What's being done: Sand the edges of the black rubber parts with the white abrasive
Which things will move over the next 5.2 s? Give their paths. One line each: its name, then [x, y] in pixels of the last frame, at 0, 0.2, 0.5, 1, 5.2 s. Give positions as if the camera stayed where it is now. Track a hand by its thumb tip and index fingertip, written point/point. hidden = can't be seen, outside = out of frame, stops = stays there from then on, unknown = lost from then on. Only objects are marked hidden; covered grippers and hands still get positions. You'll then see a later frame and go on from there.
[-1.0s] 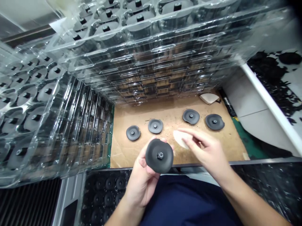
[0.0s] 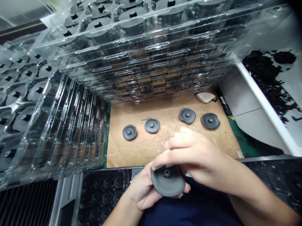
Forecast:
black oval rubber part: [168, 178] [171, 183] [160, 173] [165, 159] hidden
right hand: [161, 174]/[148, 182] [166, 158]/[153, 165] [171, 137]/[164, 137] [179, 148]/[172, 146] [165, 163]/[160, 138]

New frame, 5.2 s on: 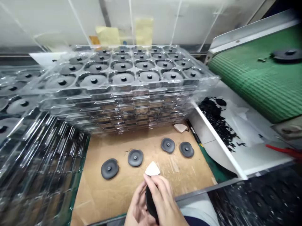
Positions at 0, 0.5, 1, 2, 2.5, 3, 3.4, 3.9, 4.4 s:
white triangular abrasive pad: [152, 169] [150, 172] [151, 167] [156, 212] [129, 218] [153, 162] [158, 176] hidden hidden
black oval rubber part: [151, 202] [125, 182] [130, 183] [149, 205] [145, 203] [141, 202] [138, 190] [145, 206] outside
left hand: [146, 211]/[143, 181] [114, 190]/[121, 170] [123, 188]/[129, 170] [151, 207]/[150, 179] unknown
right hand: [151, 206]/[146, 176] [154, 175]/[148, 166] [152, 167]/[149, 159] [161, 211]/[150, 212] [142, 216]/outside [154, 167]/[145, 164] [157, 180]/[151, 174] [144, 214]/[129, 210] [159, 213]/[141, 225]

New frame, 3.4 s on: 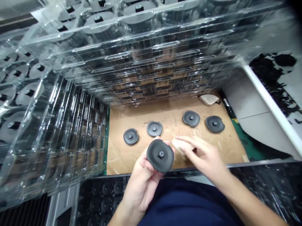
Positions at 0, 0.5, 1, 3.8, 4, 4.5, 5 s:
white triangular abrasive pad: [181, 146] hidden hidden [174, 158] [182, 149] [174, 157] [202, 188]
black oval rubber part: [160, 156] [170, 170] [183, 191] [167, 172] [164, 172] [173, 174] [171, 167]
right hand: [178, 149]/[171, 143] [174, 180]/[155, 173] [194, 182]/[170, 188] [193, 153]/[172, 155] [185, 149]/[175, 143] [195, 172]/[176, 160] [196, 178]/[185, 175]

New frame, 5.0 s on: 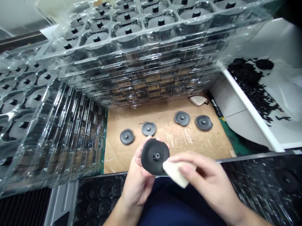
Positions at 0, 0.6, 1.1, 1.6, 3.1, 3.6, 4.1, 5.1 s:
white triangular abrasive pad: [178, 172] [161, 184] hidden hidden [152, 169] [177, 163] [159, 167] [162, 142]
black oval rubber part: [155, 157] [155, 164] [162, 172] [170, 183] [152, 153] [162, 160] [163, 163] [163, 167]
left hand: [157, 165]/[148, 140] [163, 168]/[153, 143] unknown
right hand: [177, 167]/[168, 164] [159, 176]/[144, 173] [180, 166]/[163, 161] [176, 152]/[161, 155] [155, 164]/[143, 159] [182, 164]/[169, 161] [162, 165]/[152, 168] [185, 157]/[179, 147]

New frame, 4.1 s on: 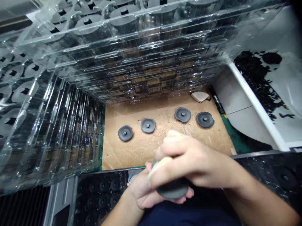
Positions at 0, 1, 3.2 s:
white triangular abrasive pad: [159, 167] [166, 138] [166, 138]
right hand: [163, 164]/[152, 167] [186, 154]/[180, 144] unknown

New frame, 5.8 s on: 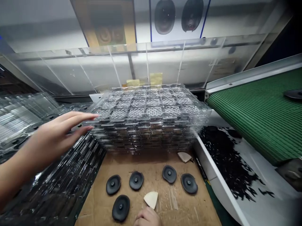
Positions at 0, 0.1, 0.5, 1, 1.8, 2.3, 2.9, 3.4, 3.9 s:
white triangular abrasive pad: [151, 199] [151, 199] [151, 199] [151, 199] [151, 199] [146, 201] outside [133, 216] [134, 198]
black oval rubber part: [121, 208] [121, 208] [121, 208] [119, 210] outside [125, 215] outside outside outside
empty clear plastic tray: [147, 105] [141, 108] stops

